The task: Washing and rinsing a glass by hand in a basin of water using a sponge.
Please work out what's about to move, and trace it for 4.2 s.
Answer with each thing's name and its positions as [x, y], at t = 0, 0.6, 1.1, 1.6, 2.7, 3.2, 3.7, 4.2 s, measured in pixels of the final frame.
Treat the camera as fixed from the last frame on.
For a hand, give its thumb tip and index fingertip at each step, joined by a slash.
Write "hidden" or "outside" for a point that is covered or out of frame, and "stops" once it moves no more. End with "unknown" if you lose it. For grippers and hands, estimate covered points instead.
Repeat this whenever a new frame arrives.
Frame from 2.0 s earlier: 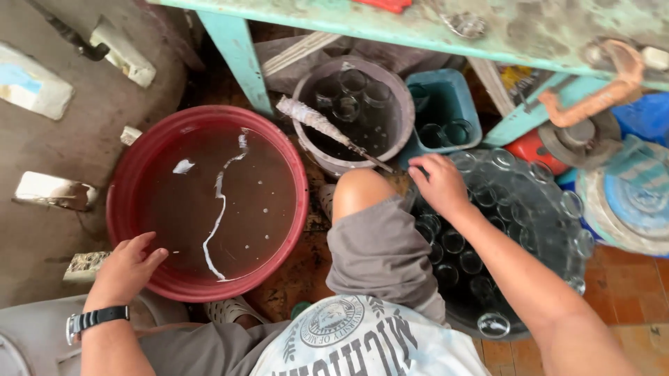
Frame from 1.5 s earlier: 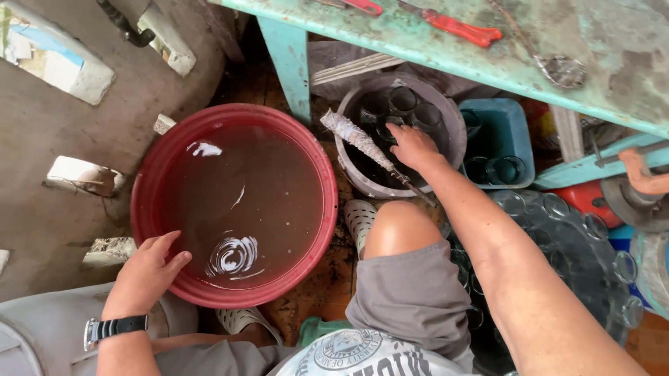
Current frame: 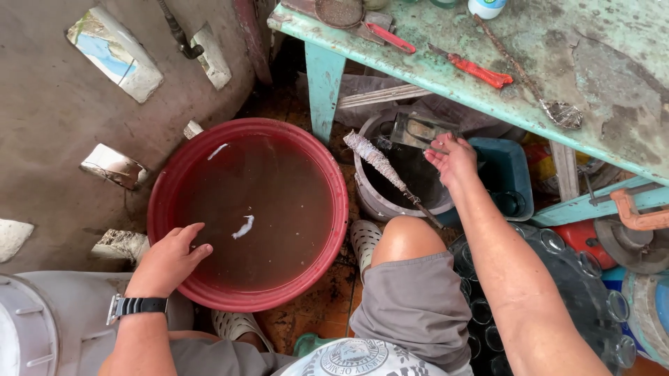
clear drinking glass with a red and white label: [420, 131] [401, 130] [342, 156] [257, 196] [220, 203] [211, 199] [212, 206] [222, 209]
orange-red utility knife: [474, 69] [474, 69] [474, 69] [474, 69] [463, 31] [299, 153] [279, 168] [262, 199]
left hand: [209, 246]/[201, 226] [206, 247]/[199, 226] [239, 223]/[233, 195] [280, 225]/[233, 187] [213, 207]/[218, 196] [185, 205]/[222, 193] [180, 205]/[221, 195] [188, 206]/[226, 194]
right hand: [449, 133]/[440, 137] [434, 135]/[426, 144] [364, 133]/[365, 139] [256, 192]/[256, 194] [468, 40]/[475, 40] [312, 159]/[298, 145] [291, 178]/[270, 154] [280, 214]/[259, 198]

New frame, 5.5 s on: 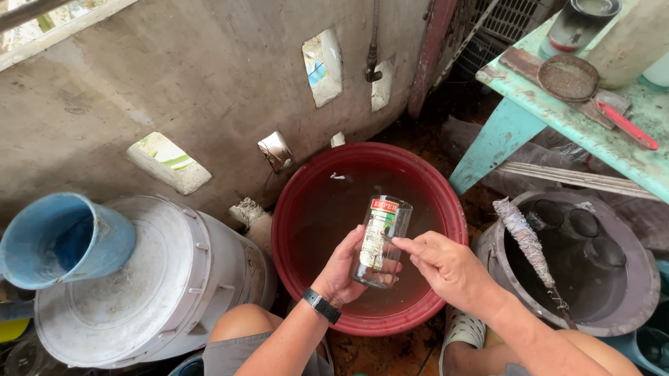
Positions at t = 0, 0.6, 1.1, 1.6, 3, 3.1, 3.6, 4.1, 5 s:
orange-red utility knife: [395, 241] [396, 240] [397, 240] hidden [422, 228] [416, 237] [420, 230] hidden hidden
left hand: [362, 227]/[388, 241] [366, 224]/[395, 230] [372, 230]/[386, 223] [373, 229]/[385, 220] [379, 231]/[386, 220] [379, 232]/[386, 221] [378, 229]/[388, 220] [363, 217]/[387, 224] [366, 218]/[379, 212]
right hand: [413, 254]/[393, 245] [415, 255]/[394, 235] [416, 254]/[398, 240] [419, 251]/[406, 247] [431, 240]/[415, 224] [425, 244]/[408, 227] [427, 240]/[412, 222] [417, 256]/[396, 238] [415, 250]/[398, 235]

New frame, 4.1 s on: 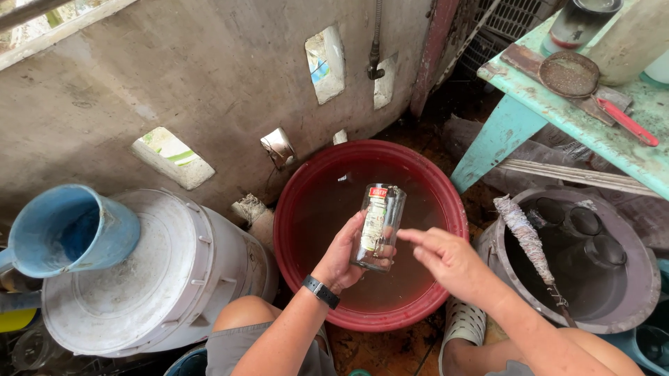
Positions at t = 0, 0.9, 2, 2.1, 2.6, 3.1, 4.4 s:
clear drinking glass with a red and white label: [378, 227] [378, 226] [385, 231] [387, 233] [389, 235] [384, 229] [389, 235]
left hand: [364, 212]/[388, 219] [367, 213]/[381, 208] [374, 218]/[383, 207] [377, 219]/[385, 207] [378, 221]/[387, 209] [372, 217]/[379, 205] [378, 220]/[385, 207]
right hand: [417, 252]/[397, 233] [415, 245]/[400, 230] [416, 254]/[396, 244] [422, 228]/[408, 216] [422, 243]/[406, 227] stops

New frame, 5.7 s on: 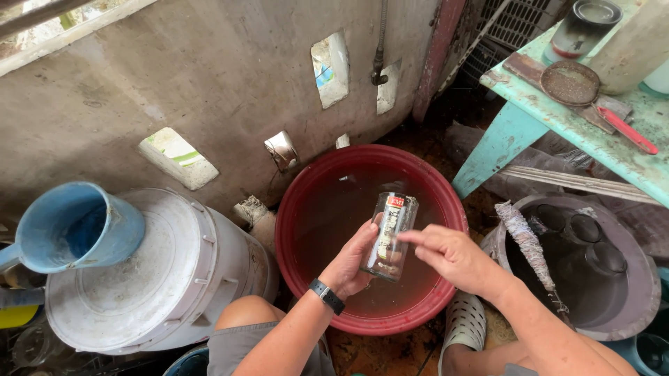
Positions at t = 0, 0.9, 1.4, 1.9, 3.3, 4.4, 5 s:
left hand: [379, 226]/[385, 216] [382, 230]/[386, 215] [379, 225]/[384, 213] [377, 222]/[382, 211] [371, 218]/[378, 206] stops
right hand: [419, 252]/[399, 238] [425, 239]/[410, 224] [418, 263]/[393, 247] [416, 258]/[397, 244] [421, 259]/[401, 246] [411, 267]/[389, 257] [414, 265]/[391, 255]

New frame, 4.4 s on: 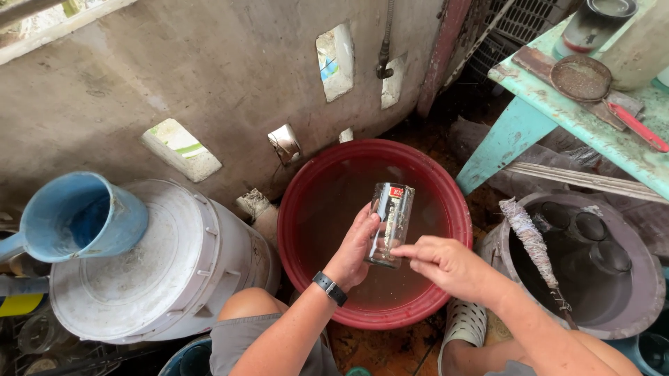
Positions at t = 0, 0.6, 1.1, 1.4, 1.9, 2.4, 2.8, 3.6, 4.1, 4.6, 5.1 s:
clear drinking glass with a red and white label: [389, 225] [390, 226] [394, 230] [392, 230] [394, 230] [395, 231] [391, 228] [398, 235] stops
left hand: [376, 214]/[378, 201] [375, 212]/[378, 202] [380, 216]/[382, 203] [381, 216]/[382, 203] [382, 217]/[383, 205] [385, 222]/[391, 206] [376, 217]/[385, 205] [391, 230]/[392, 208] stops
right hand: [413, 263]/[391, 253] [417, 262]/[394, 251] [427, 234]/[412, 220] [426, 234]/[410, 220] [421, 256]/[401, 244] [430, 249]/[413, 237] [421, 261]/[400, 250] [430, 238]/[417, 232] [433, 231]/[422, 223] [436, 226]/[423, 209] [433, 228]/[418, 211]

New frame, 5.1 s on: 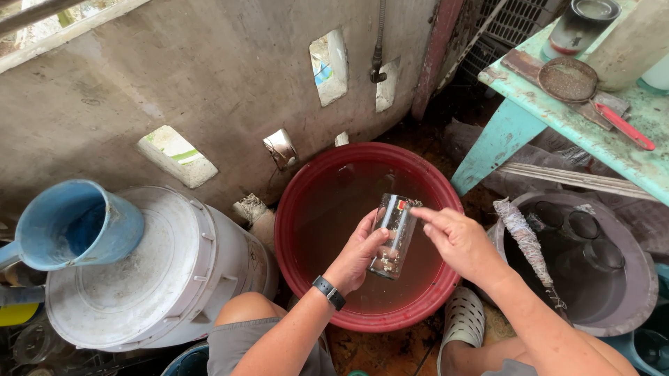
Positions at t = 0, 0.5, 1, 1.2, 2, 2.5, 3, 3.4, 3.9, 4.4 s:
clear drinking glass with a red and white label: [393, 236] [394, 235] [393, 235] [394, 235] [392, 232] [386, 225] [376, 222] stops
orange-red utility knife: hidden hidden [404, 225] [405, 224] [405, 222] [408, 209] [410, 196] [441, 155] [427, 155] [412, 155]
left hand: [389, 233]/[384, 211] [392, 233]/[384, 209] [391, 233]/[382, 209] [391, 233]/[381, 210] [391, 230]/[382, 207] [373, 217]/[383, 205] [363, 211]/[372, 202] [359, 210]/[376, 206] [365, 212]/[374, 201] [368, 213]/[371, 199]
right hand: [427, 228]/[411, 211] [423, 236]/[407, 221] [418, 238]/[404, 223] [422, 236]/[407, 217] [420, 236]/[404, 221] [472, 165]/[464, 153] [430, 215]/[421, 199] [453, 178]/[446, 162] [409, 230]/[390, 214] [429, 176]/[416, 161]

